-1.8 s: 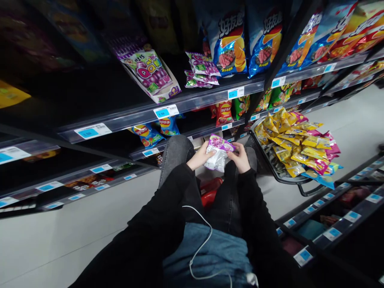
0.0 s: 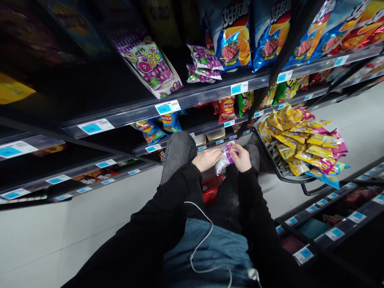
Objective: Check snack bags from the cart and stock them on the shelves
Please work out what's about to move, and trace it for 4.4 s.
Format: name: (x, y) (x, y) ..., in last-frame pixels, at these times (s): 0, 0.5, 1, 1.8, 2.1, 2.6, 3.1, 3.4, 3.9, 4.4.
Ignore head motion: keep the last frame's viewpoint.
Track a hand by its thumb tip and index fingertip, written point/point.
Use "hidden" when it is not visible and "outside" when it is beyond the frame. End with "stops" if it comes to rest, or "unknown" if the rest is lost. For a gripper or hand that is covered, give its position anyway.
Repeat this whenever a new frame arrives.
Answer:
small purple and white candy bag: (226, 157) (229, 155) (234, 158) (251, 168) (250, 168) (251, 173) stops
left hand: (222, 155)/(223, 155) (221, 156)/(223, 154) (226, 158)/(229, 156) (236, 165)/(236, 162) (236, 165)/(236, 165) (241, 166)/(239, 169) (247, 168)/(246, 169) (246, 166)/(245, 169) (240, 169)/(239, 171) (245, 170)/(240, 172)
right hand: (230, 150)/(229, 151) (234, 149)/(233, 150) (240, 150)/(241, 152) (259, 168)/(260, 172) (260, 168)/(261, 171) (262, 168)/(263, 174) (259, 169)/(262, 175) (261, 168)/(263, 174) (260, 169)/(263, 175) (263, 171)/(262, 173)

